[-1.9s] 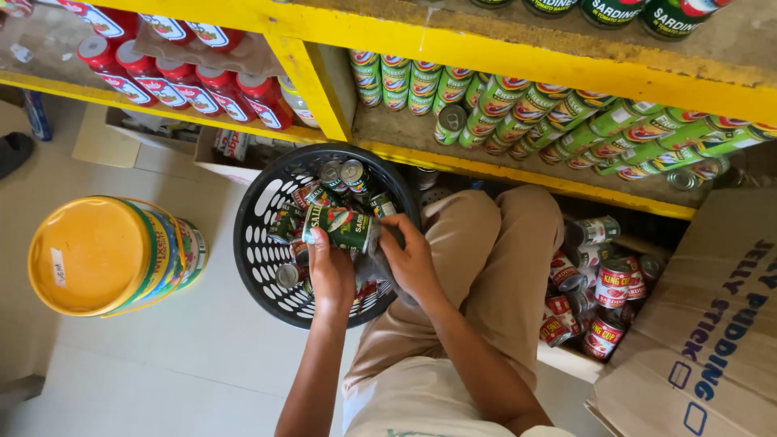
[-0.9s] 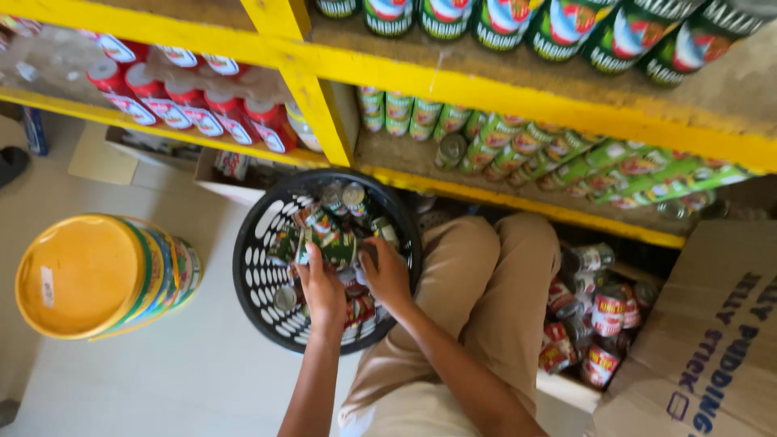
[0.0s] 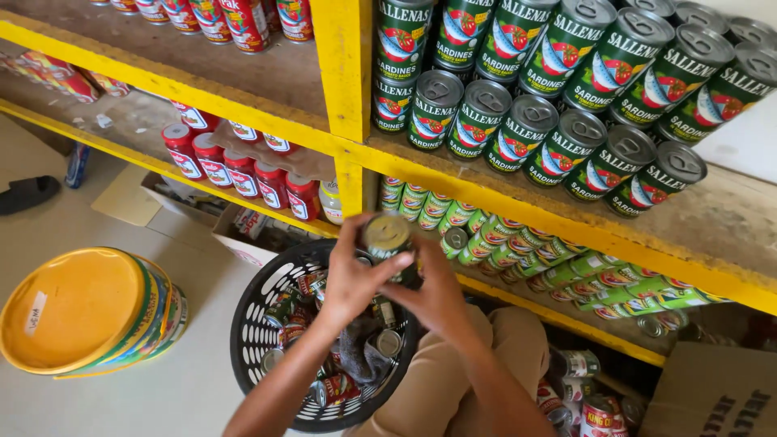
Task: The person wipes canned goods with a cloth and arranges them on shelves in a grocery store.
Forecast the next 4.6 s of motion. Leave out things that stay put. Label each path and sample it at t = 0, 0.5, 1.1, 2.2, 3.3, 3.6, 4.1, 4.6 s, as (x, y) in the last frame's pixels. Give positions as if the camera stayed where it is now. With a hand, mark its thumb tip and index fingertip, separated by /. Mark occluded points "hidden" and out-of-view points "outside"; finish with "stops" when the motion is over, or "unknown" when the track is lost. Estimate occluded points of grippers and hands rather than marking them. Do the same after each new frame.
green Sallenas sardine can: (388, 243) (416, 202) (483, 39) (461, 40) (467, 51) (466, 50) (467, 36) (449, 68)
left hand: (408, 257)/(376, 218) (451, 223)/(398, 170) (493, 59)/outside (470, 51)/(450, 2) (465, 50)/(452, 5) (452, 67)/(450, 2) (459, 69)/outside (365, 208)/(352, 173)
right hand: (380, 286)/(405, 232) (408, 254)/(439, 206) (445, 99)/(487, 60) (431, 91)/(471, 60) (436, 114)/(473, 71) (437, 114)/(475, 71) (453, 102)/(499, 16) (407, 233)/(409, 221)

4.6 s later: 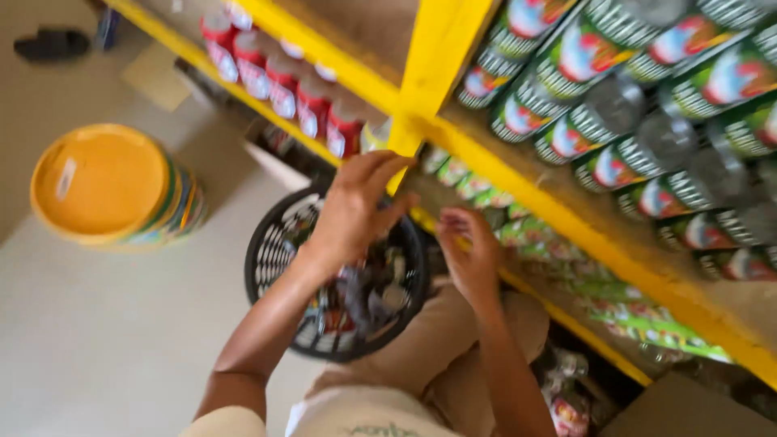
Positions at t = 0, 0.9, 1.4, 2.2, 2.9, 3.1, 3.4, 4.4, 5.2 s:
green Sallenas sardine can: (336, 246) (339, 230) (334, 218) (367, 237) (396, 240) (406, 254) (417, 262) (418, 264) (407, 252)
gray cleaning cloth: (359, 295) (358, 279) (378, 259) (400, 257) (423, 245) (418, 262) (425, 258) (431, 263) (435, 262)
left hand: (409, 199)/(406, 158) (354, 227)/(326, 220) (351, 222)/(321, 219) (369, 241)/(355, 228) (396, 252)/(383, 234) (404, 258)/(396, 244) (408, 257)/(402, 241) (407, 248)/(396, 238) (403, 246)/(392, 231)
right hand: (441, 226)/(446, 213) (354, 280)/(366, 255) (393, 256)/(406, 229) (427, 249)/(405, 234) (421, 252)/(423, 236) (437, 237)/(423, 237) (456, 237)/(430, 232) (444, 247)/(427, 242) (426, 261)/(433, 243)

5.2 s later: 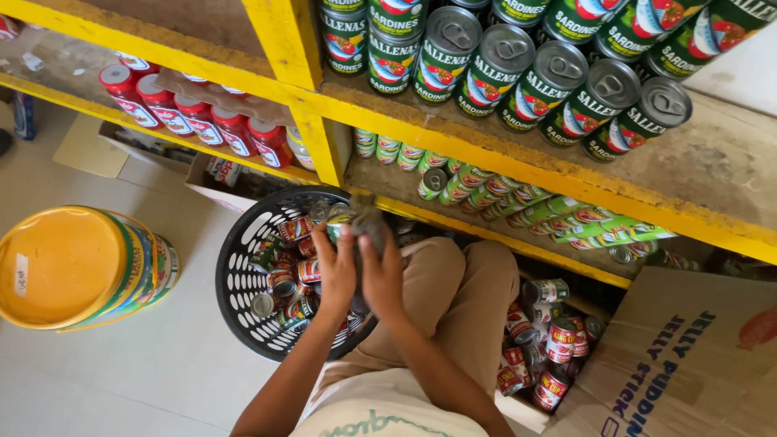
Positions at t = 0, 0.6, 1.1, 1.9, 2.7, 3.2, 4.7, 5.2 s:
green Sallenas sardine can: (344, 233) (379, 247) (368, 244) (360, 236) (376, 245) (362, 235) (365, 251) (364, 256)
gray cleaning cloth: (370, 234) (389, 270) (392, 257) (382, 254) (389, 266) (387, 251) (388, 267) (391, 266)
left hand: (343, 229)/(333, 219) (385, 248)/(365, 226) (384, 246)/(359, 226) (370, 237)/(351, 219) (380, 247)/(360, 221) (377, 238)/(354, 217) (352, 237)/(346, 224) (374, 268)/(375, 222)
right hand: (365, 237)/(371, 217) (404, 243)/(382, 244) (399, 227)/(387, 229) (391, 248)/(379, 243) (409, 231)/(385, 227) (395, 234)/(388, 228) (397, 235)/(392, 230) (383, 263)/(386, 243)

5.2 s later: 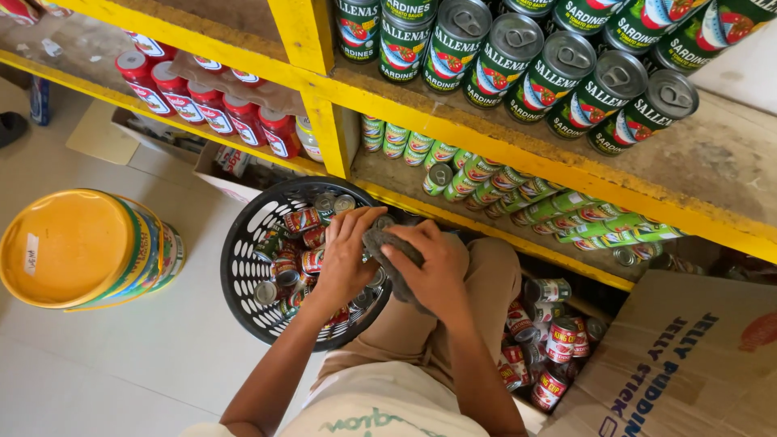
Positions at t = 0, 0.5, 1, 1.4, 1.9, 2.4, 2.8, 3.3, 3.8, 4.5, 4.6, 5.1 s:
gray cleaning cloth: (396, 252) (399, 248) (396, 249) (400, 255) (405, 258) (396, 266) (404, 248) (412, 253) (402, 261) (407, 255) (405, 269) (424, 252)
left hand: (379, 256)/(381, 209) (372, 254)/(370, 207) (369, 259)/(384, 215) (370, 255)/(369, 210) (376, 259)/(374, 215) (372, 259)/(373, 215) (383, 266)/(385, 220) (380, 264)/(384, 220) (373, 261)/(381, 218) (374, 260)/(375, 217) (372, 259)/(373, 217) (374, 241)/(358, 212)
right hand: (387, 250)/(391, 230) (387, 250)/(386, 231) (381, 247)/(387, 236) (385, 252)/(393, 237) (389, 255)/(393, 242) (376, 260)/(383, 248) (392, 231)/(401, 222) (401, 239)/(411, 229) (389, 254)/(397, 241) (393, 245)/(400, 234) (387, 259)/(393, 247) (475, 238)/(475, 219)

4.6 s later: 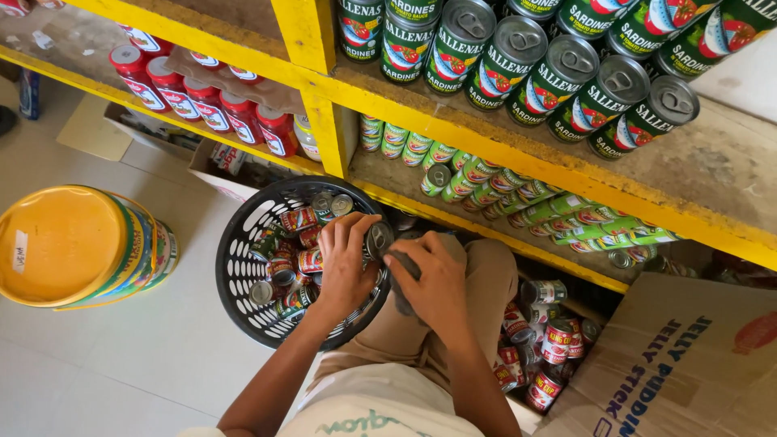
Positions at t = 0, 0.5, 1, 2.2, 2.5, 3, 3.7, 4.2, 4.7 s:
green Sallenas sardine can: (376, 243) (373, 247) (364, 229) (399, 245) (401, 240) (392, 227) (404, 240) (380, 231) (371, 232)
gray cleaning cloth: (407, 268) (425, 252) (390, 230) (412, 232) (416, 228) (410, 239) (414, 243) (393, 244) (386, 241)
left hand: (373, 258)/(374, 216) (375, 240)/(359, 211) (373, 232)/(361, 201) (390, 237)/(376, 216) (412, 251)/(386, 215) (399, 237)/(373, 209) (403, 253)/(384, 221) (375, 229)/(374, 212) (359, 225)/(363, 214)
right hand: (388, 258)/(394, 247) (477, 238)/(476, 219) (400, 239)/(403, 210) (431, 220)/(400, 223) (434, 219)/(407, 224) (418, 240)/(416, 221) (431, 236)/(408, 228) (393, 253)/(411, 221) (378, 268)/(402, 232)

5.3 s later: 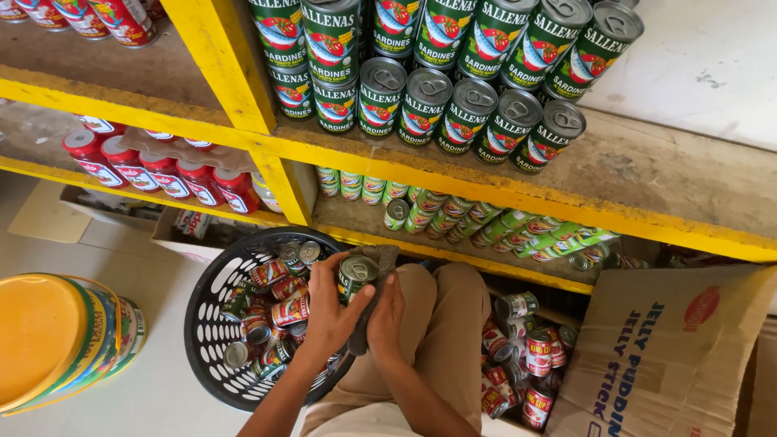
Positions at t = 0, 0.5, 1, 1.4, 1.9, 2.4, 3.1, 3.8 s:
green Sallenas sardine can: (356, 278) (353, 283) (355, 285) (348, 292) (340, 276) (331, 278) (362, 296) (346, 286)
gray cleaning cloth: (375, 282) (369, 290) (371, 290) (365, 308) (359, 284) (348, 280) (362, 305) (359, 303)
left hand: (370, 289)/(344, 255) (370, 288)/(346, 260) (377, 297)/(345, 261) (364, 295)/(335, 267) (340, 274)/(339, 258) (327, 273)/(326, 256) (371, 295)/(354, 268) (347, 280)/(331, 263)
right hand: (391, 277)/(370, 271) (389, 274)/(368, 274) (392, 279)/(373, 273) (379, 278)/(359, 274) (360, 289)/(372, 257) (356, 291)/(362, 259) (389, 275)/(365, 270) (380, 278)/(360, 274)

